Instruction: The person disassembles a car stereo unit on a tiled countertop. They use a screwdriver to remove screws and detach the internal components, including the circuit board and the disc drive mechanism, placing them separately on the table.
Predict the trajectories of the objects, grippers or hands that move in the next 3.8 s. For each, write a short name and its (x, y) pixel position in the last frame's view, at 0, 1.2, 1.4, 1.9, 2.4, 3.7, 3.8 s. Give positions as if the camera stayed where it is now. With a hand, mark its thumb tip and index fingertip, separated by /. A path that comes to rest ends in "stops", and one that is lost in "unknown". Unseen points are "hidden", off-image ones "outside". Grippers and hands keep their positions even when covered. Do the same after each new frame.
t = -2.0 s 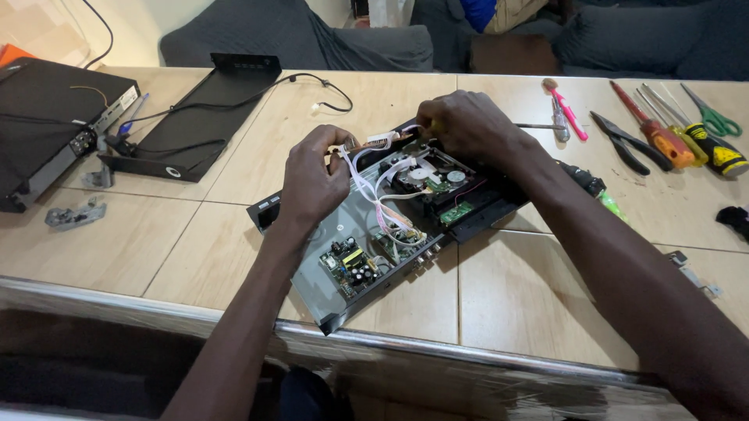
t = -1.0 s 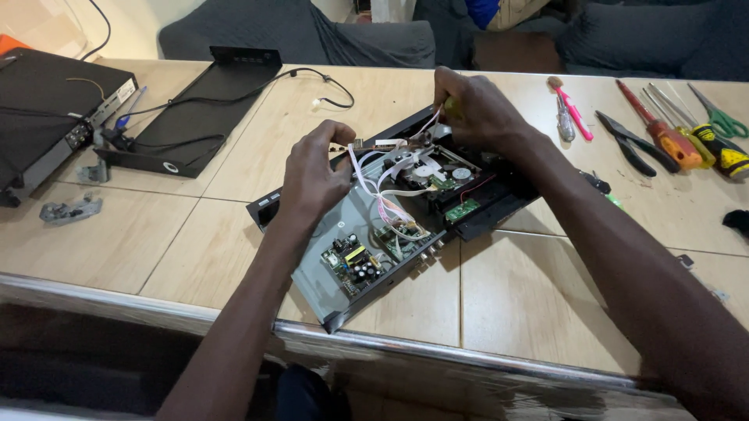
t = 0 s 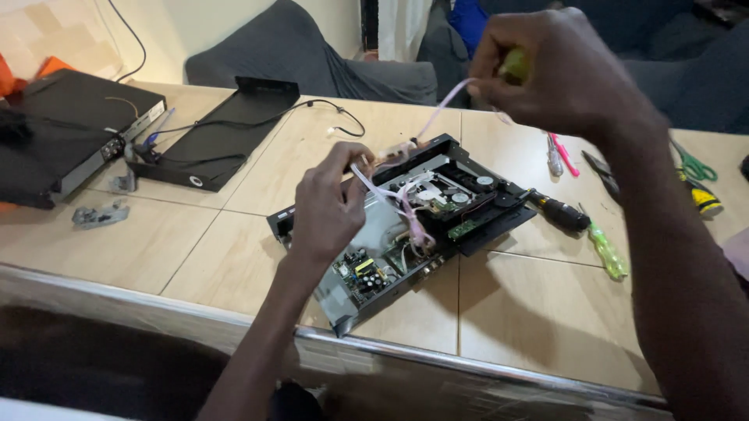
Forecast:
black disc drive mechanism: (466, 201) (482, 193) (482, 192) (546, 197) (585, 283) (536, 290) (519, 291)
narrow circuit board with ribbon cables: (386, 156) (481, 296) (483, 296) (503, 323) (469, 356) (385, 290) (385, 292)
yellow-handled flat screwdriver: (514, 66) (577, 258) (569, 259) (631, 299) (648, 409) (633, 376) (646, 386)
left hand: (356, 183)/(370, 161) (439, 329)/(478, 293) (438, 322)/(473, 297) (466, 339)/(493, 320) (449, 350)/(463, 355) (363, 284)/(389, 289) (366, 285)/(392, 287)
right hand: (473, 93)/(481, 87) (525, 187)/(523, 206) (528, 191)/(538, 197) (621, 209)/(629, 230) (658, 320)/(655, 335) (586, 325)/(579, 373) (601, 334)/(584, 376)

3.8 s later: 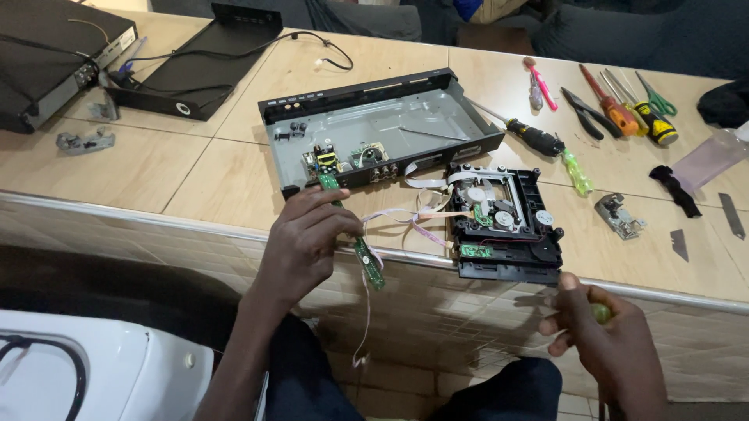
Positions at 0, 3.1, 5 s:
narrow circuit board with ribbon cables: (355, 237) (372, 248) (372, 248)
yellow-handled flat screwdriver: (600, 316) hidden (616, 201)
left hand: (334, 231)/(361, 231) (444, 184)/(453, 188) (436, 202)/(443, 205)

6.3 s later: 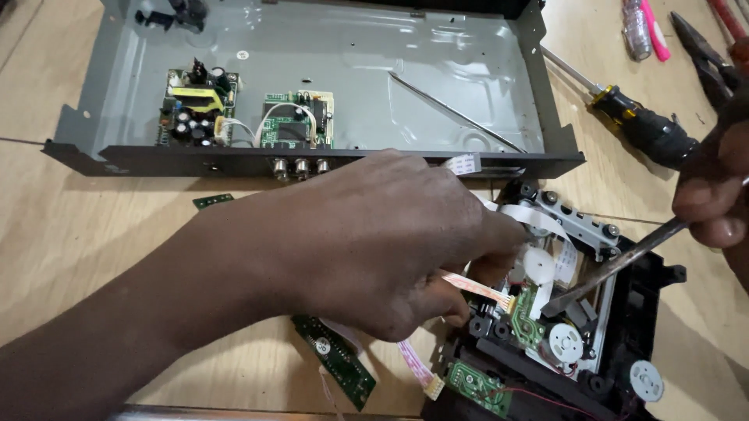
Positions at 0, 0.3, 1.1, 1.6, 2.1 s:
yellow-handled flat screwdriver: (667, 232) (669, 232) (685, 189) (663, 186) (652, 189)
left hand: (457, 311)/(481, 275) (447, 281)/(500, 277) (496, 317)/(483, 291) (485, 306)/(488, 298) (488, 319)/(508, 311)
right hand: (731, 146)/(701, 185) outside/(719, 147) (748, 144)/(683, 159) outside/(698, 51) (689, 128)/(634, 185)

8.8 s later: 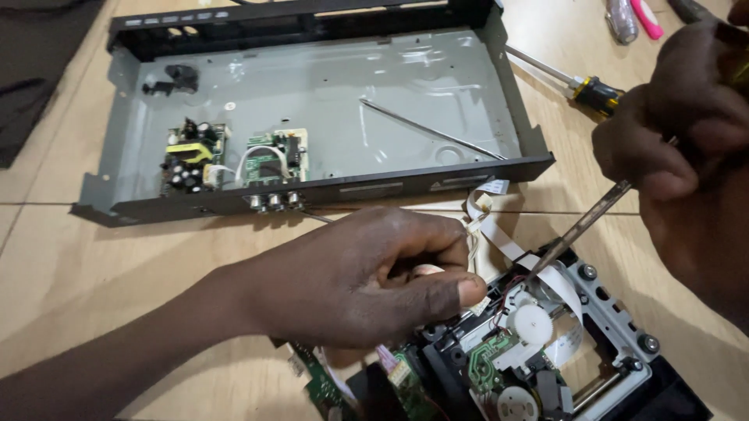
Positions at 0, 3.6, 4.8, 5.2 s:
narrow circuit board with ribbon cables: (318, 380) (188, 214) (282, 367) (273, 393)
yellow-handled flat screwdriver: (626, 185) (575, 179) stops
left hand: (477, 290)/(431, 304) outside (197, 123)/(230, 143) (189, 163)/(231, 201)
right hand: (711, 100)/(746, 66) (592, 148)/(587, 134) (369, 353)/(349, 336) (356, 363)/(344, 360)

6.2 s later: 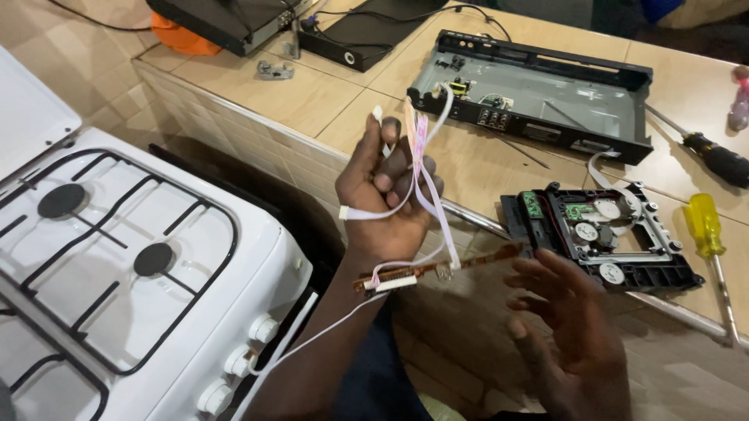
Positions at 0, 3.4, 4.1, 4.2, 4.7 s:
narrow circuit board with ribbon cables: (421, 272) (384, 97) (392, 84) stops
left hand: (371, 119)/(392, 137) (388, 11)/(383, 19) (359, 30)/(341, 18) (390, 19)/(367, 21) (612, 296)/(580, 183)
right hand: (518, 320)/(549, 253) outside/(501, 411) outside/(488, 414) outside/(489, 418) outside/(503, 420)

